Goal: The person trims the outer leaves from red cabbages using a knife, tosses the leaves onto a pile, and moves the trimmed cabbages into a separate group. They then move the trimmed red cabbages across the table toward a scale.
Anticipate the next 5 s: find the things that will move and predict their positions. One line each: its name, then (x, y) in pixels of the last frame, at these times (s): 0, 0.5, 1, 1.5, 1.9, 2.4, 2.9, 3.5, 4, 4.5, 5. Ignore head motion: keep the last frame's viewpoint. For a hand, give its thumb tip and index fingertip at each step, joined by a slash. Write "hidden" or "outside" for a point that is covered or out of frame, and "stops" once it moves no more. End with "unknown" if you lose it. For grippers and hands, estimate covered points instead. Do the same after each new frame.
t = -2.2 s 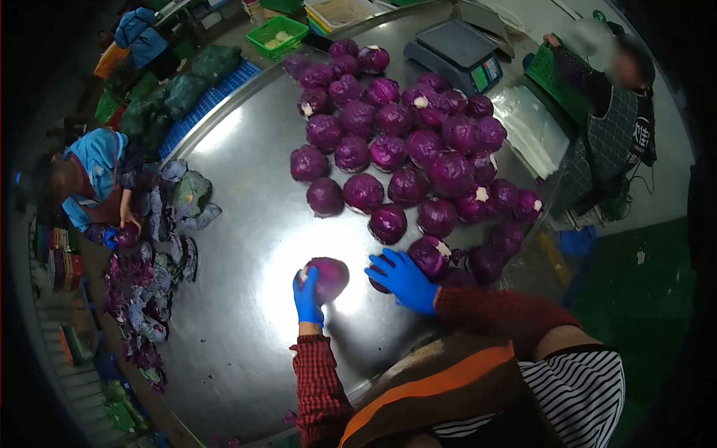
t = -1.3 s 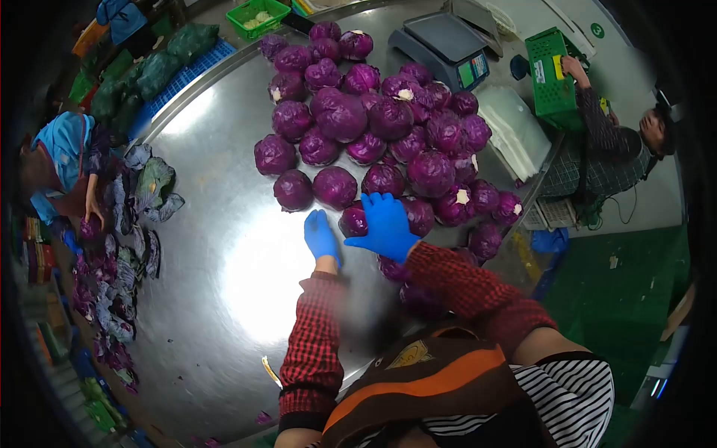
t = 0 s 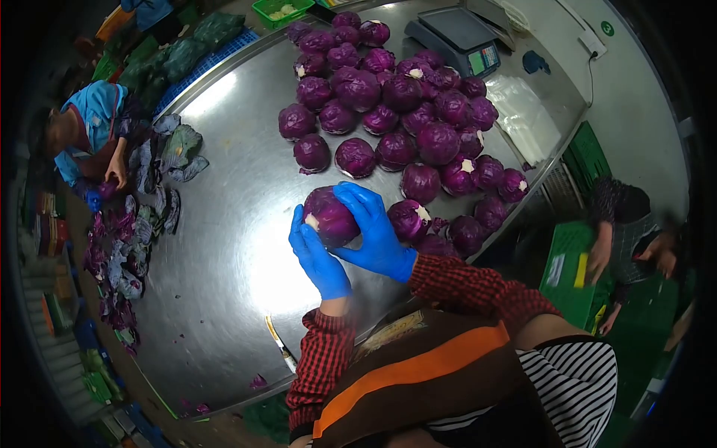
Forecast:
red cabbage: (332, 216) (446, 197) (482, 188) (482, 188) (482, 188) hidden hidden hidden hidden hidden hidden
red cabbage: (355, 158) (355, 158) (356, 162) (483, 153) (491, 152) hidden hidden hidden hidden hidden hidden
red cabbage: (311, 153) (311, 153) (311, 153) (311, 153) (335, 163) hidden hidden hidden hidden hidden hidden
left hand: (303, 227)/(300, 207) (362, 196)/(346, 188) (375, 162)/(336, 145) (327, 157)/(293, 139) (355, 158)/(324, 144) (333, 132)/(305, 123) (316, 127)/(283, 128) (137, 178)/(110, 164) unknown
right hand: (333, 246)/(341, 191) (437, 217)/(458, 178) (432, 189)/(438, 166) (476, 153)/(495, 135) (485, 153)/(503, 132) (435, 230)/(441, 198) (434, 216)/(437, 188) (444, 191)/(449, 167) (450, 186)/(455, 165) (352, 289)/(343, 279) (350, 315)/(350, 304)

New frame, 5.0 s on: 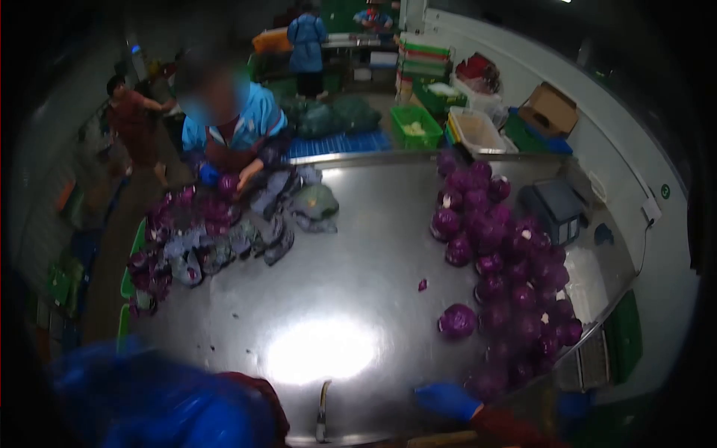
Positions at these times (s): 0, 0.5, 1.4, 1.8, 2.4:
curved knife: (323, 410) (322, 412) (295, 409) (298, 412) (386, 397)
small purple leaf scrap: (422, 284) (422, 284) (422, 286) (332, 334) (187, 381)
left hand: outside/(115, 433) (304, 421)/(303, 420) (309, 421)/(302, 419) (308, 422)/(300, 419) (326, 432)/(321, 426)
right hand: (420, 405)/(419, 397) (425, 429)/(426, 418) (412, 285)/(425, 279) (323, 350)/(318, 344) (371, 404)/(366, 406)

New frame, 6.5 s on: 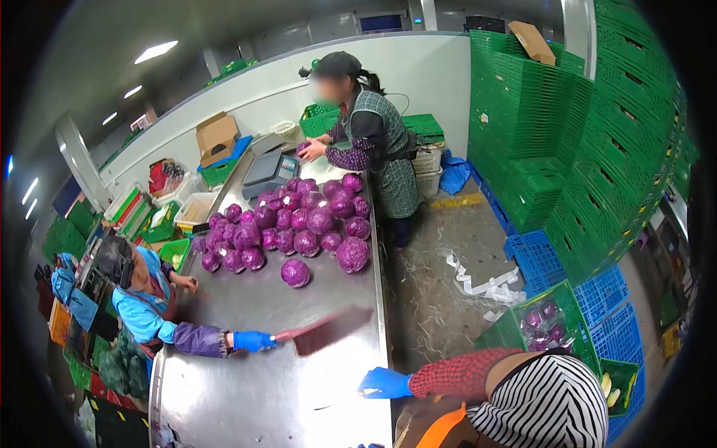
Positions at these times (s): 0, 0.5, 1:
curved knife: hidden (353, 342) (338, 345)

